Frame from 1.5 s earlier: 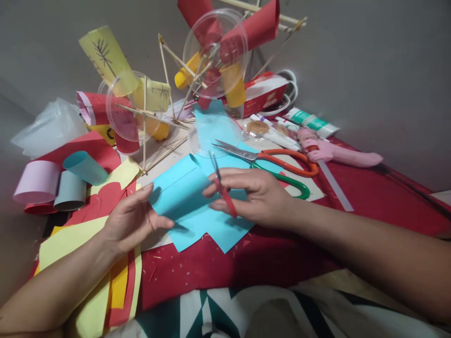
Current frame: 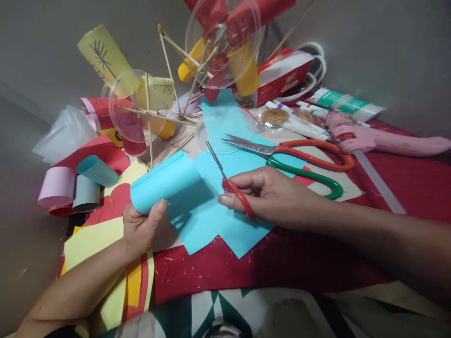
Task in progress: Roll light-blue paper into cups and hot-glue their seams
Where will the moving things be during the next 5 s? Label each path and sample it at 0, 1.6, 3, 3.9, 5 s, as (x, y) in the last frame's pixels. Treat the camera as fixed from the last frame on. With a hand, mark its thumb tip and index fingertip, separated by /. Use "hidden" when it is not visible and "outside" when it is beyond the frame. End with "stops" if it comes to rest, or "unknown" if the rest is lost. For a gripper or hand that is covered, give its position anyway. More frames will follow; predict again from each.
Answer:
light-blue paper tube: (166, 182) (173, 184) (175, 184) (176, 183) (179, 187)
small red-handled scissors: (227, 182) (221, 195) (222, 192) stops
left hand: (166, 200)/(163, 204) (173, 207)/(182, 204) (175, 206)/(186, 200) (173, 200)/(185, 199) (176, 211)/(185, 207)
right hand: (207, 210)/(246, 208) (202, 221)/(250, 213) (204, 217)/(252, 211) stops

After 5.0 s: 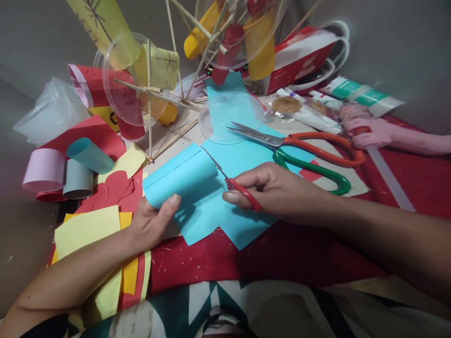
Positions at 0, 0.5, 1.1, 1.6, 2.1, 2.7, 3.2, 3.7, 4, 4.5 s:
light-blue paper tube: (180, 176) (178, 175) (183, 177) (182, 184) (194, 166) (177, 174) (179, 174) (182, 176) (185, 176) (181, 175)
small red-handled scissors: (229, 181) (228, 182) (268, 135) (271, 144) (272, 142) (251, 148) (236, 174) (235, 184) stops
left hand: (176, 201)/(185, 197) (174, 200)/(185, 188) (183, 206)/(190, 210) (188, 209)/(194, 216) (170, 190)/(176, 183) (171, 184)/(167, 186) (169, 178)/(165, 181) (170, 177)/(168, 181) (171, 177)/(170, 183) (173, 185)/(172, 181)
right hand: (213, 206)/(261, 201) (215, 210)/(258, 204) (236, 163)/(226, 175) (254, 179)/(224, 186) (234, 184)/(229, 180) (223, 175)/(240, 187) (214, 200)/(270, 199) (217, 213)/(270, 203) (219, 213)/(268, 204) (215, 205)/(271, 200)

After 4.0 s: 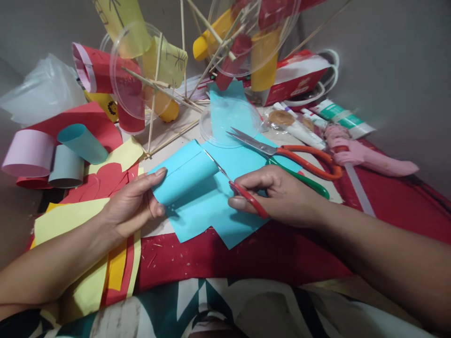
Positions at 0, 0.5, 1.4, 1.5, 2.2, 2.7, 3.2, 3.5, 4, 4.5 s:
left hand: (171, 172)/(169, 178) (172, 181)/(172, 177) (176, 181)/(185, 173) (176, 182)/(185, 174) (175, 180)/(175, 177) (175, 181)/(180, 172) (177, 182)/(178, 177) (178, 181)/(178, 177) (179, 185)/(180, 183) (178, 184)/(184, 182)

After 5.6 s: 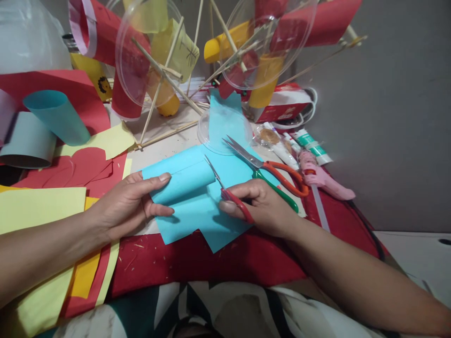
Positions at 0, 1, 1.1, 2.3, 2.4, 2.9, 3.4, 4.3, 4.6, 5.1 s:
light-blue paper tube: (179, 175) (176, 169) (175, 167) (190, 163) (184, 170) (198, 136) (177, 158) (201, 153) (179, 169) (177, 158)
small red-handled scissors: (223, 190) (233, 177) (240, 173) (260, 149) (252, 157) (265, 149) (264, 166) (264, 218) (243, 231) (290, 170)
left hand: (177, 181)/(176, 181) (177, 178)/(174, 173) (176, 177)/(173, 171) (182, 209)/(143, 123) (193, 216)/(171, 141) (169, 188)/(136, 131) (190, 193)/(184, 203) (155, 172)/(162, 155) (174, 171)/(171, 192) (175, 186)/(177, 191)
right hand: (210, 215)/(251, 213) (218, 196)/(250, 210) (226, 188)/(245, 208) (270, 148)/(233, 175) (266, 155)/(228, 180) (293, 145)/(236, 157) (291, 182)/(223, 182) (226, 239)/(227, 186) (221, 257)/(212, 201) (285, 210)/(230, 171)

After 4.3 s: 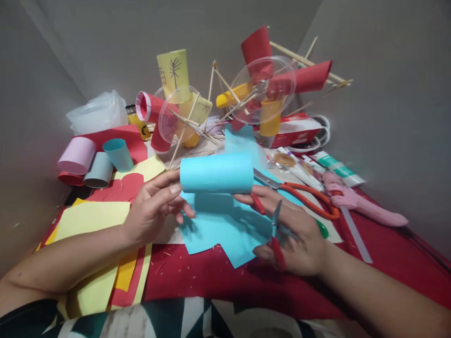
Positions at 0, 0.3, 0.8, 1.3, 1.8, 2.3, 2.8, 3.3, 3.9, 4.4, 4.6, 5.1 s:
light-blue paper tube: (216, 174) (201, 185) (199, 178) (206, 188) (206, 184) (194, 178) (198, 187) (195, 189) (195, 188) (208, 199) (213, 194) (215, 194)
small red-handled scissors: (272, 225) (254, 236) (282, 185) (264, 191) (255, 213) (249, 217) (250, 202) (231, 225) (263, 191) (261, 190) (274, 177) (282, 169)
left hand: (186, 186)/(189, 176) (198, 186)/(196, 203) (198, 199)/(200, 204) (210, 209)/(197, 207) (202, 196)/(197, 197) (193, 187)/(195, 180) (194, 200)/(194, 196) (190, 187)/(192, 186) (190, 186)/(189, 189) (196, 196)/(197, 192) (187, 187)/(187, 170) (195, 210)/(198, 197)
right hand: (243, 248)/(237, 197) (239, 263)/(225, 208) (281, 214)/(240, 187) (256, 227)/(229, 200) (239, 242)/(228, 209) (232, 243)/(219, 209) (235, 233)/(217, 205) (222, 252)/(214, 219) (238, 215)/(226, 194) (248, 213)/(224, 196) (267, 192)/(232, 189) (286, 173)/(239, 187)

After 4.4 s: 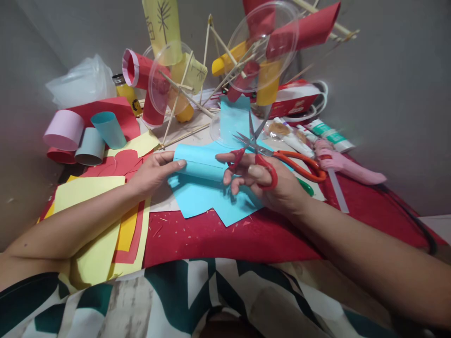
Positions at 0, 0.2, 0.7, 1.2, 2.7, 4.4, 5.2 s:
light-blue paper tube: (202, 163) (207, 157) (208, 157) (193, 150) (189, 150) hidden (190, 155)
small red-handled scissors: (253, 147) (267, 131) (275, 122) (272, 118) (230, 166) (233, 165) (233, 165)
left hand: (189, 162)/(191, 160) (181, 154)/(180, 138) (189, 176)/(192, 163) (189, 167)/(183, 169) (179, 161)/(187, 171) unknown
right hand: (240, 168)/(218, 160) (259, 145)/(225, 152) (278, 124)/(232, 149) (273, 128)/(228, 143) (216, 181)/(247, 190) (219, 178)/(249, 188) (220, 177)/(251, 186)

